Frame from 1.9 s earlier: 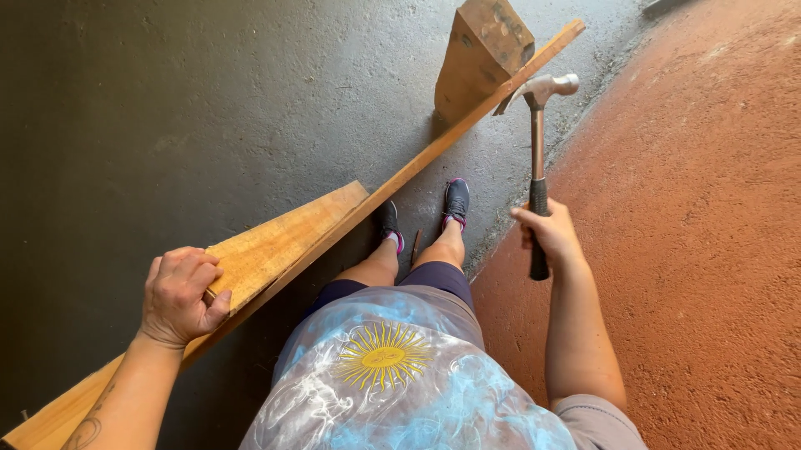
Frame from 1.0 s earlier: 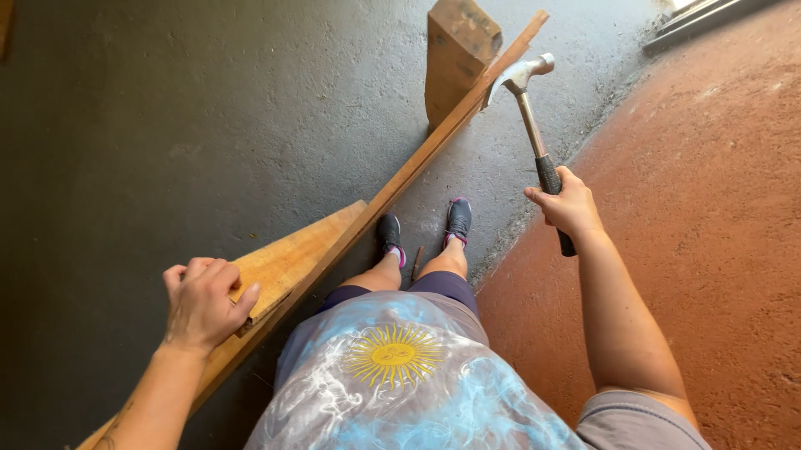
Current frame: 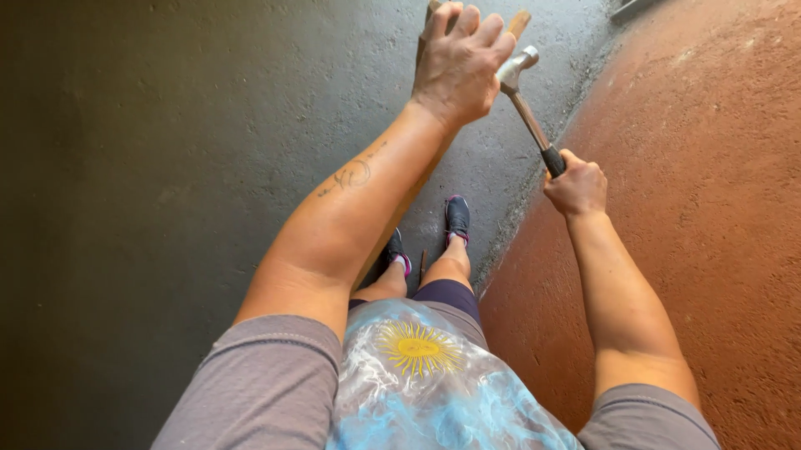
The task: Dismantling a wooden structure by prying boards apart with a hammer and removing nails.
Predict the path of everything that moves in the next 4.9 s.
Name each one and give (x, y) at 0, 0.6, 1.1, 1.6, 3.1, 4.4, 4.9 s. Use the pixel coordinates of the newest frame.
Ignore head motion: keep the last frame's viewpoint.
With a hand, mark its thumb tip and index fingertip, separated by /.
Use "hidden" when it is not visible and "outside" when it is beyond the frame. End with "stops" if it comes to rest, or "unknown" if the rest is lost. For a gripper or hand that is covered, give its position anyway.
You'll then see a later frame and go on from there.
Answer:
claw hammer with black grip: (541, 138) (549, 121) (578, 150) (536, 202) (341, 192) (380, 289) (293, 246)
wooden pallet frame: (382, 247) (362, 263) (352, 257) (360, 267) (320, 277) (320, 277) (296, 285)
left hand: (491, 71)/(506, 50) (479, 78)/(492, 58) (433, 52)/(439, 37) (461, 74)/(470, 27) (385, 222)/(386, 227) (401, 313)/(401, 312) (313, 263)/(314, 283)
right hand: (549, 172)/(555, 177) (575, 146)/(578, 141) (576, 173)/(596, 180) (523, 225)/(535, 243) (488, 121)/(502, 97) (465, 54)/(432, 13) (364, 57)/(377, 38)

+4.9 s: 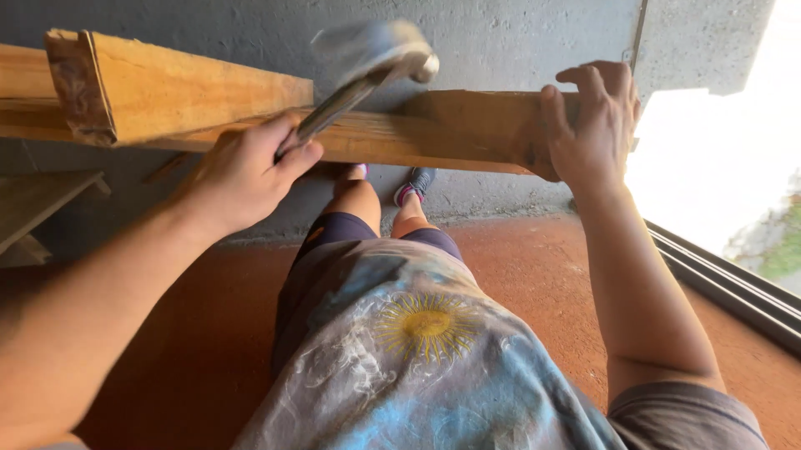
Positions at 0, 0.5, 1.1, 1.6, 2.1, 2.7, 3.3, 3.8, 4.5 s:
claw hammer with black grip: (319, 119) (345, 21) outside (405, 41) (412, 81) (410, 93) outside outside (413, 128)
wooden pallet frame: (250, 122) (264, 110) (303, 106) (311, 116) (328, 43) (272, 122) (278, 94) (281, 103) (317, 73)
left hand: (319, 155)/(295, 166) outside outside (432, 35)/(423, 56) (428, 63)/(411, 90) (428, 99)/(417, 111) outside outside (416, 127)/(401, 119)
right hand: (547, 88)/(560, 82) (566, 59)/(575, 57) (572, 29)/(576, 30) (577, 24)/(586, 16) (579, 25)/(593, 6) (581, 40)/(594, 9) (581, 44)/(589, 14) (580, 36)/(582, 22) (587, 22)/(582, 25)

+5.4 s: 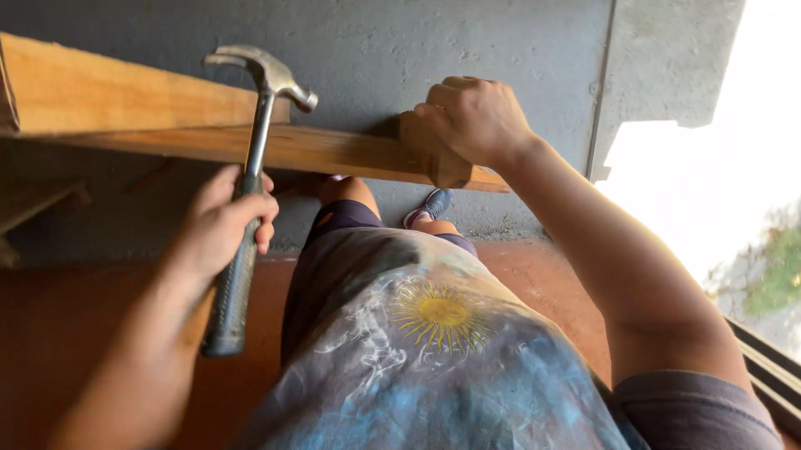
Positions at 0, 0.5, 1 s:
claw hammer with black grip: (253, 181) (298, 247) (401, 286)
wooden pallet frame: (225, 144) (250, 161) (323, 130)
left hand: (272, 207)/(268, 193) (330, 262)/(321, 251) (416, 277)/(408, 274)
right hand: (422, 106)/(438, 110) (447, 121)/(433, 116) (405, 103)/(392, 98)

